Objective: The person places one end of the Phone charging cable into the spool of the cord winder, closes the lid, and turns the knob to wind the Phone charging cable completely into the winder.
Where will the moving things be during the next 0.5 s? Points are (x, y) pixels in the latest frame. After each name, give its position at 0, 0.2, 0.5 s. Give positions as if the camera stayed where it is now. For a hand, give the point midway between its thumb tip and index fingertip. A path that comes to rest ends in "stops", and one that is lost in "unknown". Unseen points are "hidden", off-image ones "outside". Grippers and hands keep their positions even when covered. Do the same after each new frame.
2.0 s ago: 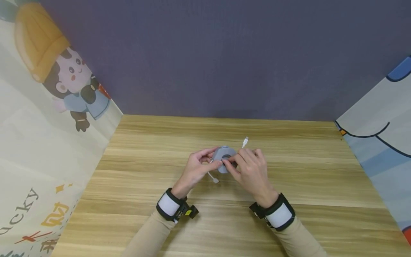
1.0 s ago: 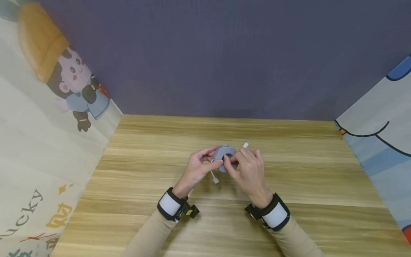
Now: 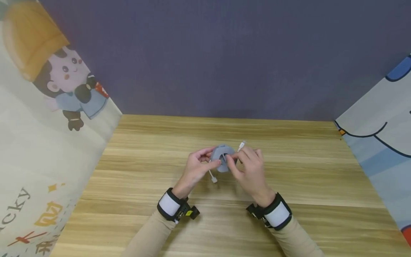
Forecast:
right hand: (232, 159) (241, 147) (236, 148)

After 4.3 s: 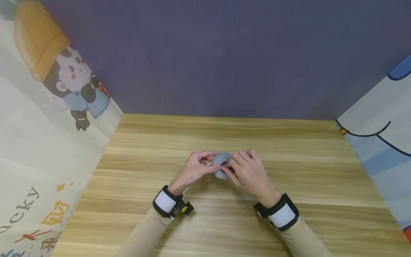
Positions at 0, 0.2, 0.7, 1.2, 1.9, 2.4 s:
white phone charging cable: (209, 164) (210, 164) (211, 166) (212, 165) (218, 159) (220, 158)
right hand: (228, 167) (227, 168) (223, 174) (224, 174) (227, 170) (229, 170)

